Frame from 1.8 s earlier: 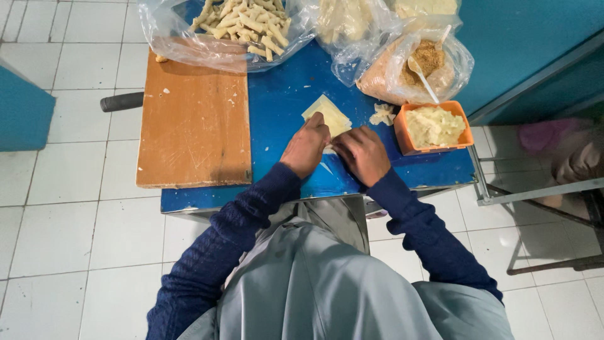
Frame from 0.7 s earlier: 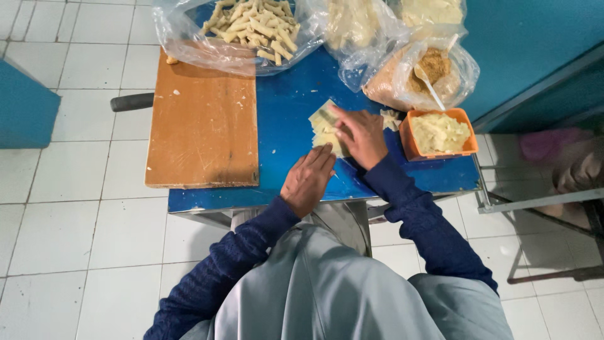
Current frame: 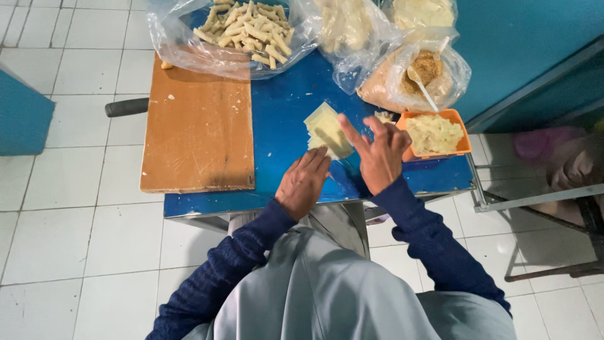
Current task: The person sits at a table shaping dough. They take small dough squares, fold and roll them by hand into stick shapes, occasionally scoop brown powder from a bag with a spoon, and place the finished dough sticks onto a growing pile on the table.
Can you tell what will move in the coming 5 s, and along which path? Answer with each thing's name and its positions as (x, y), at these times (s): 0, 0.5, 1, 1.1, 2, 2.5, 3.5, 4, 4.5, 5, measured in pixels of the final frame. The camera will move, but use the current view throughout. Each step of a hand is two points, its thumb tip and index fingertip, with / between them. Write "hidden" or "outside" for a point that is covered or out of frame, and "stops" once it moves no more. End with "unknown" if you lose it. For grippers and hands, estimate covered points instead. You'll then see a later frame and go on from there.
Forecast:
white plastic spoon: (422, 88) (422, 88) (422, 88) (422, 88) (417, 84) (431, 101) (427, 96) (432, 92) (344, 148) (343, 149)
left hand: (327, 177)/(329, 159) (328, 173)/(331, 149) (325, 172)/(329, 149) (325, 172)/(329, 149) (324, 169)/(327, 150) (322, 169)/(326, 149) (320, 160)/(314, 148) (318, 155)/(310, 147) (319, 149)/(316, 147) (317, 152)/(314, 144)
right hand: (366, 136)/(339, 117) (341, 140)/(337, 141) (383, 154)/(387, 148) (390, 158)/(388, 153) (427, 100)/(437, 94) (442, 99)/(441, 107) (444, 106)/(444, 102) (451, 105)/(451, 101) (368, 153)/(365, 149) (368, 152)/(367, 148)

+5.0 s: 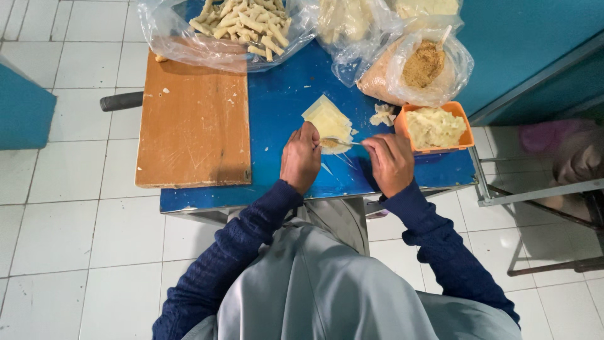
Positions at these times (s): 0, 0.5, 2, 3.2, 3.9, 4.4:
white plastic spoon: (343, 143) (438, 85) (434, 85) (360, 136) (427, 83) (427, 83)
left hand: (317, 146)/(313, 138) (321, 142)/(319, 138) (319, 144)/(315, 126) (317, 146)/(320, 134) (326, 154)/(324, 135) (329, 159)/(328, 137)
right hand: (369, 146)/(367, 142) (462, 106)/(461, 102) (463, 96)/(462, 93) (389, 139)/(387, 137) (356, 151)/(359, 144) (351, 146)/(358, 145)

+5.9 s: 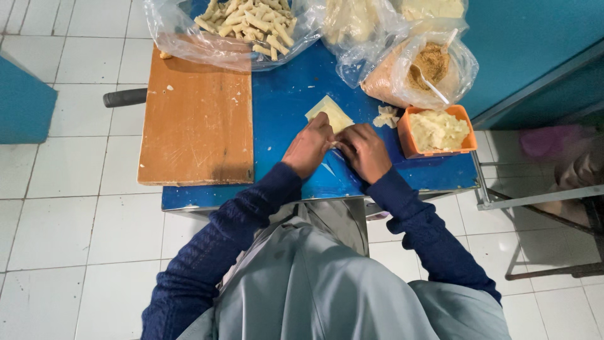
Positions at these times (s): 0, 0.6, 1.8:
left hand: (330, 144)/(329, 140) (329, 131)/(327, 132) (319, 164)/(329, 146)
right hand: (338, 145)/(339, 138) (340, 142)/(340, 134) (337, 126)/(324, 100)

